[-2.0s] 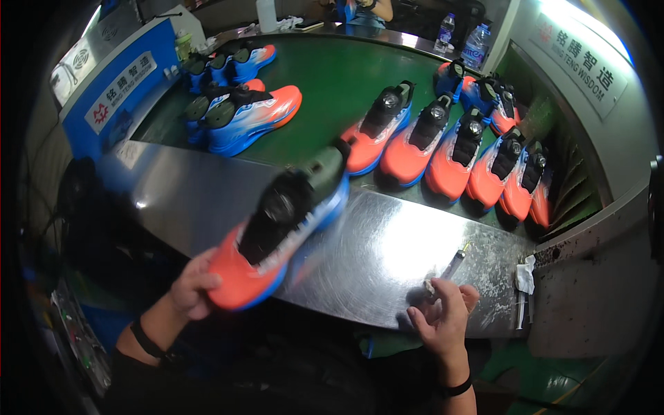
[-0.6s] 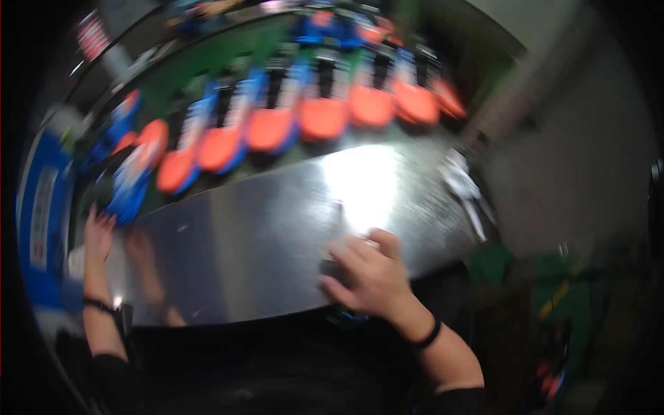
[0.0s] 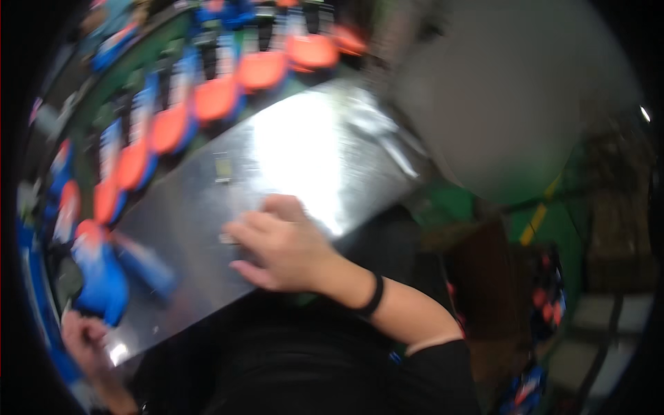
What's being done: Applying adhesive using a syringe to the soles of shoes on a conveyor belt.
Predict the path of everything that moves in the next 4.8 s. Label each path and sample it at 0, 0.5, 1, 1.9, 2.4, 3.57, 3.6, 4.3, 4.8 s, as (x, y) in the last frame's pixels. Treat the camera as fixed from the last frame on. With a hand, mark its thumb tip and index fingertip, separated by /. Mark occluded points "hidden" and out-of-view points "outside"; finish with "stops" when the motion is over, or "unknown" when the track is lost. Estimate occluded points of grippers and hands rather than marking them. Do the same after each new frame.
orange and blue sneaker: (95, 272) (131, 262) (114, 263) (164, 262) (165, 264) (135, 267) (135, 265) (141, 283) (133, 299)
clear adhesive syringe: (225, 202) (311, 188) (302, 213) (66, 308) (72, 304) (159, 313) (161, 314) (207, 319) (177, 311)
yellow needle tip: (223, 169) (304, 161) (290, 185) (66, 282) (72, 279) (140, 290) (142, 292) (183, 297) (159, 285)
left hand: (74, 317)/(90, 330) (79, 265)/(89, 263) (64, 254)/(57, 228) (101, 315)/(75, 244) (103, 332)/(72, 260) (71, 267)/(79, 221) (71, 264)/(81, 221) (82, 270)/(87, 252) (113, 343)/(119, 334)
right hand: (245, 266)/(233, 236) (314, 236)/(317, 195) (309, 259)/(310, 222) unknown

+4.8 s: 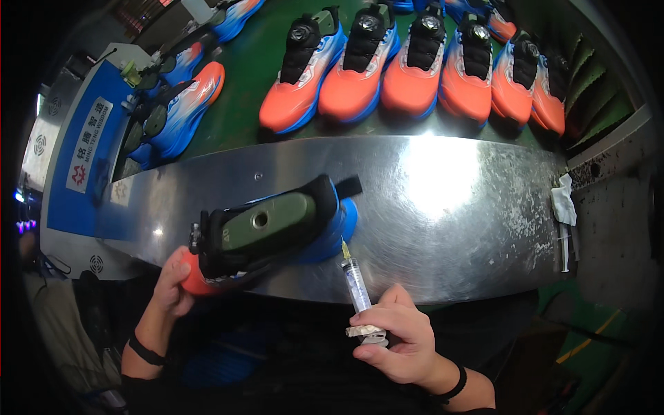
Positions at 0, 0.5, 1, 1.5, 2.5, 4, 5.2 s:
orange and blue sneaker: (268, 237) (290, 255) (300, 251) (321, 252) (340, 242) (339, 231) (269, 256)
clear adhesive syringe: (358, 290) (337, 314) (381, 387) (435, 410) (451, 386) (424, 400) (514, 296)
yellow needle tip: (345, 250) (313, 273) (359, 345) (425, 363) (457, 333) (441, 359) (548, 257)
left hand: (189, 263)/(200, 253) (246, 335)/(274, 295) (299, 355)/(334, 322) (355, 338)/(390, 316) (385, 314)/(413, 296) (378, 308)/(422, 296) (247, 358)/(286, 319)
right hand: (350, 355)/(352, 322) (341, 376)/(341, 341) outside outside outside outside (447, 347)/(488, 317)

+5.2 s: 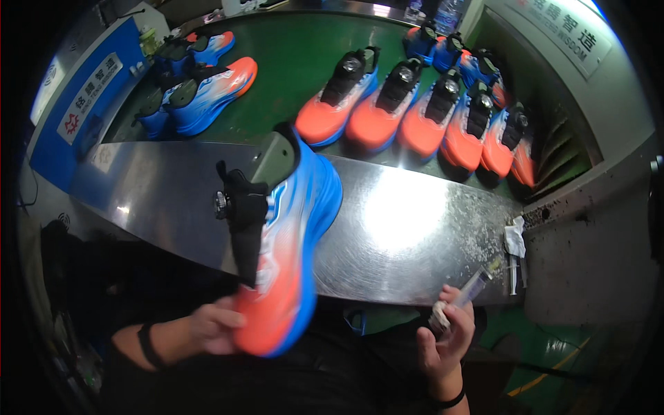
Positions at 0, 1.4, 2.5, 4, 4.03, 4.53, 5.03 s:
orange and blue sneaker: (282, 237) (294, 91) stops
clear adhesive syringe: (467, 293) (452, 241) (284, 323) (446, 293) (446, 292) (278, 259) (248, 250)
yellow needle tip: (494, 266) (464, 219) hidden (306, 210) stops
left hand: (241, 326)/(278, 297) (244, 126)/(251, 116) (273, 273)/(306, 278) (299, 214)/(300, 193) (296, 213)/(295, 190) (272, 257)/(306, 256) (250, 242)/(271, 254)
right hand: (413, 330)/(447, 306) (431, 277)/(445, 251) (303, 365)/(296, 353) (432, 308)/(451, 281) (427, 309)/(448, 281) (340, 319)/(359, 268) unknown

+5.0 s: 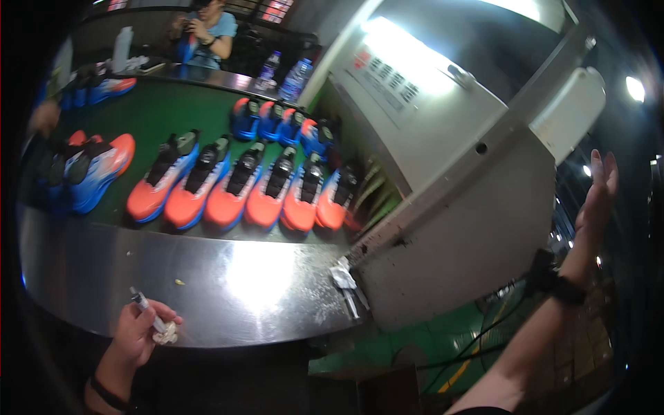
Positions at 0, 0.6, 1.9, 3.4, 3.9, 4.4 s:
clear adhesive syringe: (150, 314) (155, 313) (138, 326) (290, 293) (213, 232) (211, 233)
large white plastic bottle: hidden hidden (205, 265) (202, 286) (215, 274) (208, 285)
left hand: (151, 307)/(167, 316) (156, 307)/(172, 311) (144, 326)/(154, 329) (165, 330)/(166, 313) (189, 320)/(168, 267) (189, 336)/(170, 282)

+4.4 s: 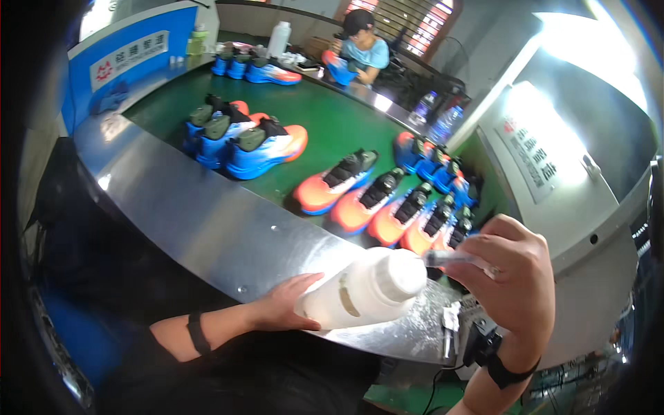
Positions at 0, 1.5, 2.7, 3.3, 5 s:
clear adhesive syringe: (456, 259) hidden (345, 343) (340, 349) (340, 351)
large white plastic bottle: (361, 292) (381, 309) (287, 286) (287, 288) (282, 286)
left hand: (315, 328)/(319, 276) (341, 314)/(347, 282) (241, 242)/(236, 195) (251, 244)/(249, 192) (244, 239)/(248, 196)
right hand: (455, 275)/(469, 258) (466, 349)/(471, 335) (360, 359)/(370, 341) (351, 365)/(356, 360) (350, 365)/(357, 364)

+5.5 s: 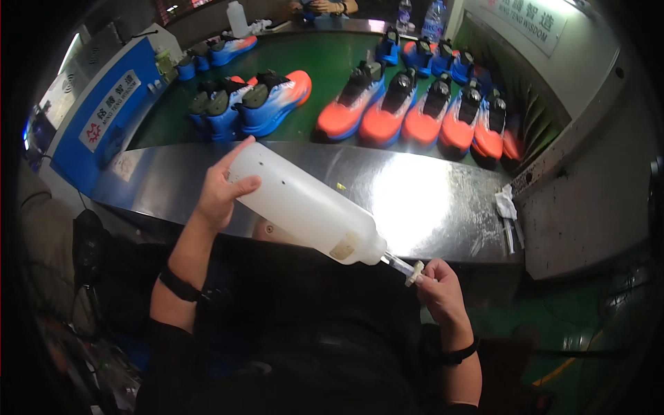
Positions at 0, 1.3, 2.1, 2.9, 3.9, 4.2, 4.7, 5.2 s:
clear adhesive syringe: (402, 266) (382, 276) (399, 255) (429, 163) (250, 237) (243, 223) (236, 236) (239, 223)
large white plastic bottle: (306, 204) (313, 189) (304, 218) (317, 194) (257, 143) (257, 145) (418, 133) hidden
left hand: (257, 181)/(253, 143) (271, 155)/(265, 103) (252, 196)/(245, 161) (287, 244)/(272, 178) (237, 230)/(257, 224) (237, 192)/(251, 188) (218, 210)/(241, 223) (228, 194)/(245, 205)
right hand: (415, 277)/(429, 278) (396, 288)/(398, 280) (409, 283)/(428, 245) (433, 172)/(438, 145) (261, 260)/(268, 236) (264, 215)/(287, 151) (349, 256)/(384, 191) unknown

